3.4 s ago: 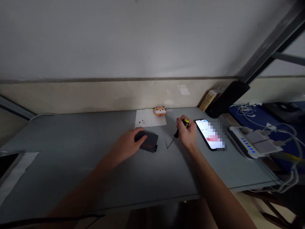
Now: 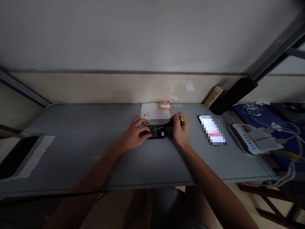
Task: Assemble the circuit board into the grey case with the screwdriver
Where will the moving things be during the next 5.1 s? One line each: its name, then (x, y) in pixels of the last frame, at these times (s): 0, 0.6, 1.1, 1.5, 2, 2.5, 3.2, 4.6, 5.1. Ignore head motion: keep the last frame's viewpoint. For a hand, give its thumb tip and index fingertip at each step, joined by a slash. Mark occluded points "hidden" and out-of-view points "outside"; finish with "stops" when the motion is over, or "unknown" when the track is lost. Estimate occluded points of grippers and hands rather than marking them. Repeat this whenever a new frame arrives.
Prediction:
black and yellow screwdriver: (171, 124) (186, 116) (185, 117) (194, 116) (196, 117) (193, 118) (190, 118) (181, 115) (182, 117)
green circuit board: (158, 132) (156, 131) (158, 132) (157, 131) (156, 129) (160, 130) (163, 150) (161, 145) (161, 145)
left hand: (151, 134)/(149, 135) (162, 111)/(162, 111) (158, 124)/(159, 114) (160, 137)/(164, 119) (159, 134)/(162, 119) (164, 136)/(167, 123) (169, 157)/(173, 143) (138, 121)/(141, 121) (138, 122)/(142, 119)
right hand: (175, 113)/(171, 122) (198, 109)/(190, 115) (197, 110)/(189, 116) (208, 114)/(198, 116) (210, 114)/(201, 118) (205, 116)/(199, 120) (201, 116)/(196, 118) (191, 110)/(185, 115) (193, 111)/(187, 117)

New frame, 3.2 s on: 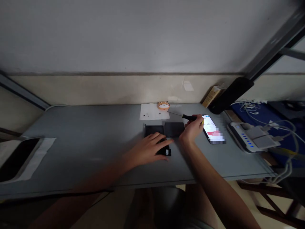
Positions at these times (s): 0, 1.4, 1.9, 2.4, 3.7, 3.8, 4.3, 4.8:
black and yellow screwdriver: (189, 118) (180, 115) (181, 116) (190, 117) (174, 128) (176, 129) (177, 126) (177, 126)
grey case base: (154, 130) (154, 130) (154, 130) (146, 129) (149, 127) stops
green circuit board: (163, 149) (160, 144) stops
left hand: (168, 156)/(172, 142) (138, 121)/(141, 121) (138, 122)/(142, 119) (146, 133)/(149, 123) (133, 119)/(139, 119) (133, 119)/(138, 119) (131, 118)/(137, 118) (134, 122)/(140, 120)
right hand: (200, 115)/(195, 118) (190, 109)/(184, 114) (192, 110)/(185, 116) (200, 110)/(193, 117) (167, 123)/(166, 125) (168, 125)/(167, 127) (172, 125)/(168, 125) (170, 124)/(168, 124)

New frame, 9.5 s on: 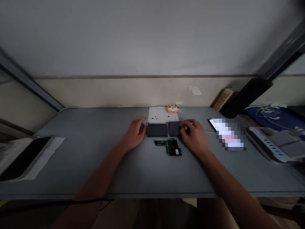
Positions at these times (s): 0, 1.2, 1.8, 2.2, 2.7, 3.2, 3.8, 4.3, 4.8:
black and yellow screwdriver: (187, 129) (189, 130) (188, 131) (189, 129) (190, 130) (195, 130) (183, 148) (174, 126) (172, 131)
green circuit board: (170, 147) (170, 147) (170, 147) (170, 147) (170, 147) (170, 147) (168, 143) (164, 123) (162, 129)
left hand: (144, 128)/(147, 119) (143, 128)/(147, 119) (144, 128)/(148, 122) (143, 128)/(147, 127) (142, 126)/(146, 128) (143, 125)/(145, 121) (140, 125)/(145, 122) (143, 127)/(146, 123) (145, 129)/(150, 125)
right hand: (182, 128)/(179, 126) (183, 128)/(180, 125) (184, 127)/(180, 125) (185, 127)/(181, 125) (185, 127)/(181, 125) (187, 127)/(182, 128) (171, 149)/(168, 142) (164, 129)/(164, 125) (162, 134)/(162, 130)

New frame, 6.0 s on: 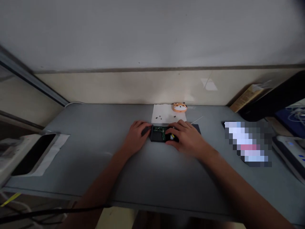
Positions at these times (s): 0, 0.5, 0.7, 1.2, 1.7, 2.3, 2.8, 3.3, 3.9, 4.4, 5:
black and yellow screwdriver: (175, 136) (180, 132) (182, 132) (198, 120) (209, 120) (190, 119) (192, 116) stops
left hand: (148, 128)/(151, 127) (148, 129)/(151, 128) (147, 128)/(151, 127) (143, 113)/(146, 110) (174, 140)/(178, 126) (169, 142)/(172, 127) stops
right hand: (165, 142)/(165, 135) (172, 140)/(168, 124) (175, 141)/(170, 126) (190, 118)/(183, 116) (215, 113)/(202, 114) (185, 114)/(183, 118) (190, 111)/(185, 115) (191, 110)/(186, 115) (191, 110)/(187, 117) (193, 110)/(189, 117) (192, 110)/(190, 118)

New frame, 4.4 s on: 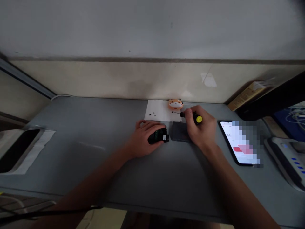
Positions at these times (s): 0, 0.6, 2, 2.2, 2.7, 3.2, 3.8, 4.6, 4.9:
black and yellow screwdriver: (187, 115) (187, 116) (189, 114) (190, 114) (184, 122) (184, 123) (180, 124) (175, 124) (174, 122)
left hand: (162, 139)/(165, 128) (161, 139)/(165, 127) (156, 138)/(160, 127) (157, 139)/(161, 128) (152, 130)/(155, 127) (151, 128)/(151, 130) (146, 126)/(147, 129) (144, 123)/(145, 125) (143, 123)/(143, 125)
right hand: (187, 109)/(183, 116) (187, 109)/(185, 117) (194, 104)/(189, 113) (196, 102)/(191, 113) (193, 104)/(185, 118) (194, 103)/(184, 119) (189, 107)/(180, 120) (184, 109)/(176, 120) (183, 108)/(175, 120)

